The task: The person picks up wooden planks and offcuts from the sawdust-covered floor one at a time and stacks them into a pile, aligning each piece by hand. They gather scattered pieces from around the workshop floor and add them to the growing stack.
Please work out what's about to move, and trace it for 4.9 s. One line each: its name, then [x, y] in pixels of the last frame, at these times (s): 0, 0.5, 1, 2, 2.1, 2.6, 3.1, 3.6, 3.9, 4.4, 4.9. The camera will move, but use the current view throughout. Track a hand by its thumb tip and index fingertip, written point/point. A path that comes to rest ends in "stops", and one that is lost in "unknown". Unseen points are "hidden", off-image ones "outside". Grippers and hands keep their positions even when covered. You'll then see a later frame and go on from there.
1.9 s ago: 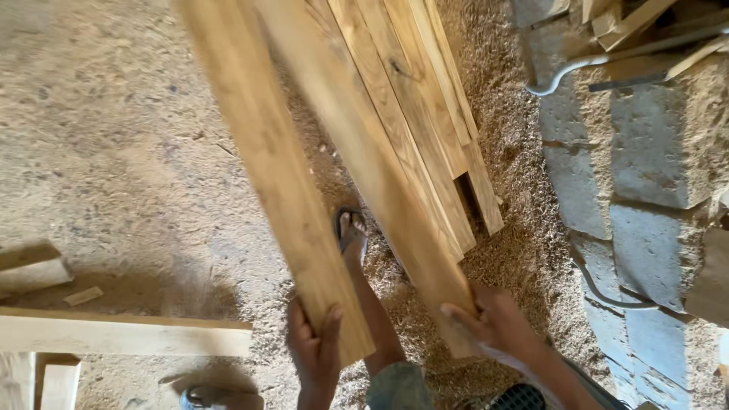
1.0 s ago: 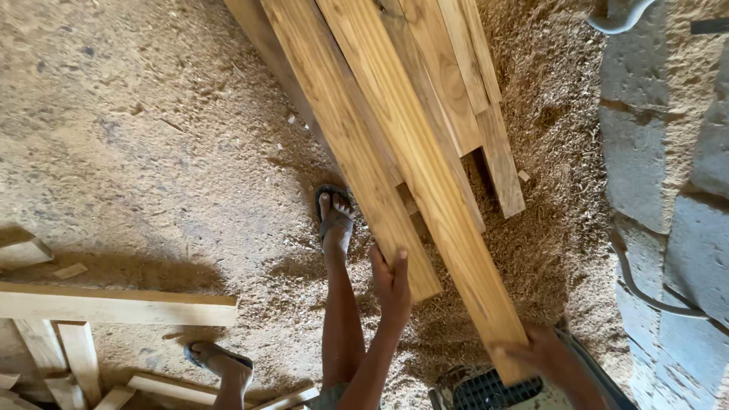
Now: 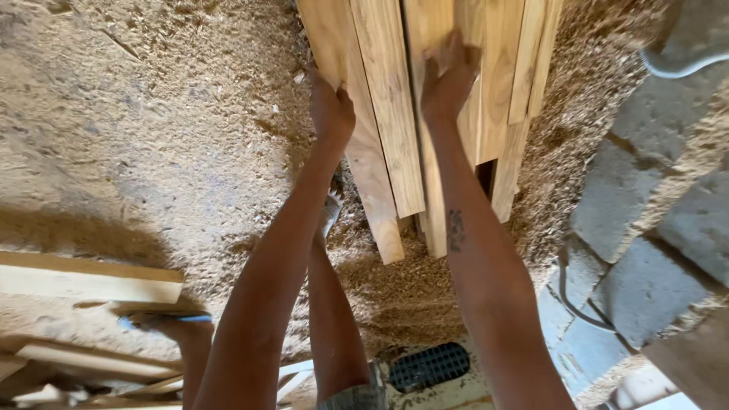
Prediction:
long golden wooden plank: [433, 123] [431, 120] [409, 113] stops
pinkish brown wooden plank: [355, 131] [346, 130] hidden hidden hidden hidden hidden hidden [328, 117] stops
pale tan wooden plank: hidden hidden hidden hidden outside outside [66, 403] [55, 350] [67, 304] [399, 214] [437, 145]
grey-streaked wooden plank: hidden hidden hidden [76, 399] [76, 399] [82, 409] outside [86, 308] [136, 261] [389, 126] [497, 147]
left hand: [347, 66]/[305, 38] [345, 74]/[302, 44] [292, 277]/[293, 271] [58, 390]/[77, 366] [56, 390]/[74, 367] [110, 382]/[122, 355] [98, 393]/[131, 331] [119, 373]/[176, 323] [249, 357]/[268, 320] [383, 175]/[398, 201] [407, 44]/[420, 57]
right hand: [426, 32]/outside [421, 36]/outside [287, 155]/[291, 115] unknown

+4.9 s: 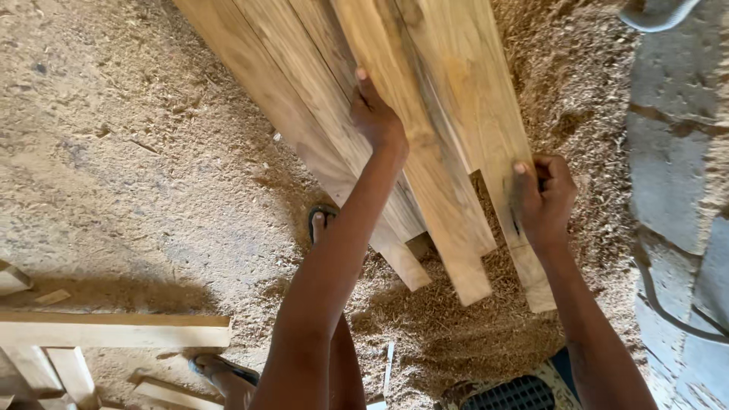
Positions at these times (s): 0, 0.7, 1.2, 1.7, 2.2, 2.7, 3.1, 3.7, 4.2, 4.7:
pinkish brown wooden plank: [298, 137] [298, 137] [298, 137] [313, 150] [375, 241] stops
pale tan wooden plank: [412, 148] [430, 127] [405, 106] stops
grey-streaked wooden plank: [490, 137] [465, 121] [460, 101] [463, 103] [452, 84] stops
smooth honey-brown plank: [175, 398] [175, 398] [175, 398] [175, 398] [175, 398] [175, 398] [175, 398] [207, 378] [144, 389] [203, 242]
thick pale wooden plank: outside outside outside outside outside outside outside outside outside [28, 363]
left hand: [358, 66]/[381, 74] [410, 77]/[383, 66] [333, 286]/[331, 272] [286, 88]/[264, 94] [297, 121]/[240, 126] [270, 369]/[269, 366] [205, 409]/[227, 387] outside outside outside/[151, 388]
right hand: [523, 166]/[526, 170] [491, 143]/[496, 128] [425, 104]/[477, 61] outside [401, 34]/outside [259, 288]/[236, 264] [195, 383]/[165, 385] [189, 350]/[177, 362] [111, 385]/[68, 368] [314, 379]/[340, 339]

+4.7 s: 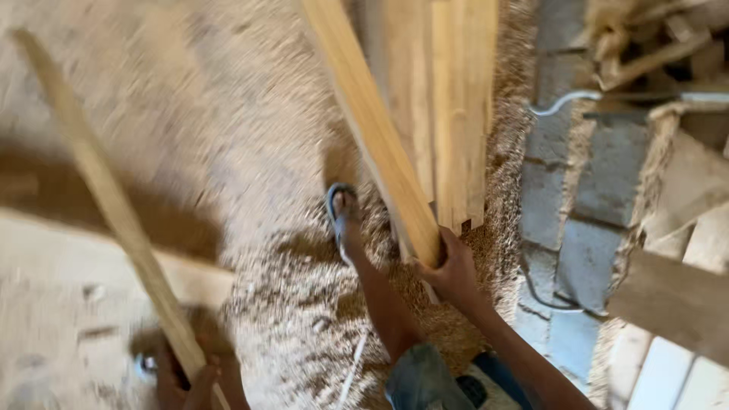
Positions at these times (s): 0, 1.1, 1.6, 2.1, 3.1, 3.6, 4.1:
smooth honey-brown plank: [370, 125] [483, 129] [489, 91] stops
thick pale wooden plank: [114, 205] [402, 111] [424, 72] [406, 85] hidden hidden hidden
left hand: [206, 344]/[168, 315] [424, 177]/[416, 159] [433, 169]/[402, 145] [350, 307]/[336, 299] [342, 302]/[321, 294] [260, 325]/[270, 304] outside
right hand: [408, 262]/[428, 232] [478, 150]/[498, 131] [402, 95]/[430, 69] [374, 80]/[407, 54] [293, 184]/[284, 163] outside unknown

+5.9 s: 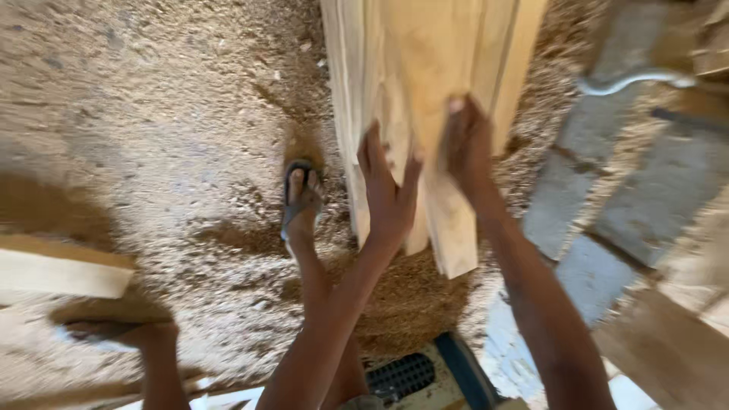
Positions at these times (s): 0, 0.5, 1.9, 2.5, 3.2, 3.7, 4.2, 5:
thick pale wooden plank: [370, 91] [362, 43] hidden hidden hidden hidden hidden hidden
wide tan wooden plank: [439, 120] [414, 52] hidden hidden hidden hidden hidden hidden
pair of wooden planks: hidden hidden hidden hidden outside outside outside [69, 373]
left hand: [411, 148]/[370, 116] outside [339, 96]/[283, 72] [261, 312]/[264, 302] [80, 352]/[43, 337] [71, 369]/[13, 349] outside/[35, 364] outside/[63, 356]
right hand: [453, 95]/[445, 111] outside [386, 1]/outside [208, 237]/[184, 206] outside unknown

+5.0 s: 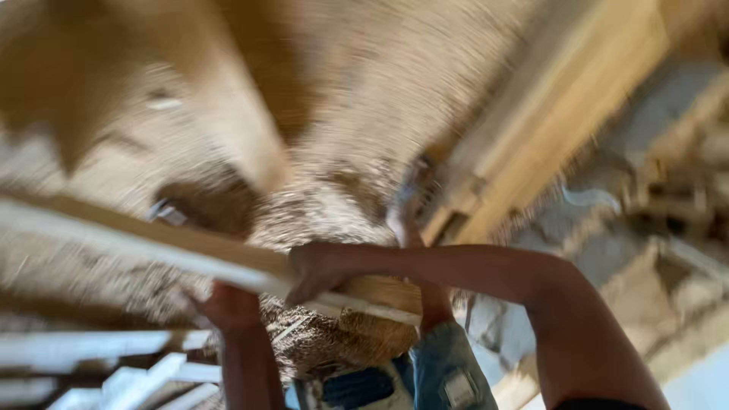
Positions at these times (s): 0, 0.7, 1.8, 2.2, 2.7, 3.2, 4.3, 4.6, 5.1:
pair of wooden planks: [205, 253] [472, 124] [551, 150] [549, 131] [558, 126] [561, 123] [589, 117] stops
left hand: [175, 271]/[206, 234] [505, 227]/[465, 201] [553, 92]/[558, 60] [543, 92]/[545, 58] [542, 94]/[544, 58] [538, 95]/[544, 58] [572, 94]/[584, 63] [469, 186]/[456, 167] [369, 275]/[358, 270]
right hand: [292, 306]/[307, 286] [484, 280]/[485, 252] [526, 172]/[546, 171] [523, 144]/[552, 142] [528, 129]/[555, 135] [535, 115]/[555, 134] [549, 121]/[588, 123] [513, 123]/[534, 118] [526, 113]/[554, 108]

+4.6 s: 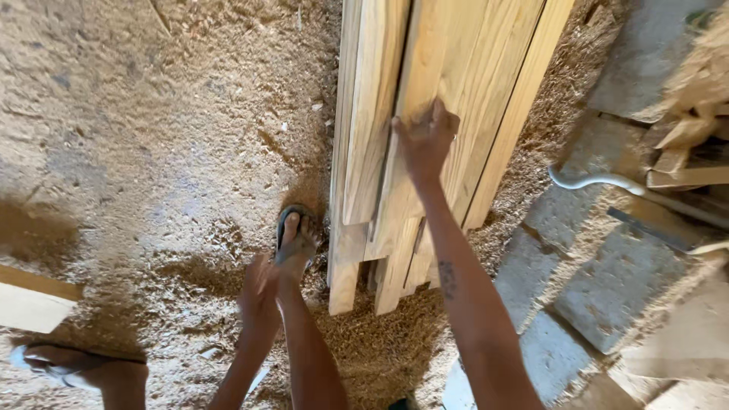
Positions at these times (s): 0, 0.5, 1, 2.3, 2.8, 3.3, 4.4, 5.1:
bundle of yellowish planks: hidden hidden hidden hidden outside outside outside [495, 151]
left hand: [284, 260]/[270, 231] [244, 369]/[245, 355] [219, 377]/[227, 363] [3, 402]/outside outside outside outside/[58, 379] [473, 149]/[450, 112]
right hand: [394, 120]/[428, 101] [410, 99]/[452, 77] [427, 92]/[465, 64] unknown

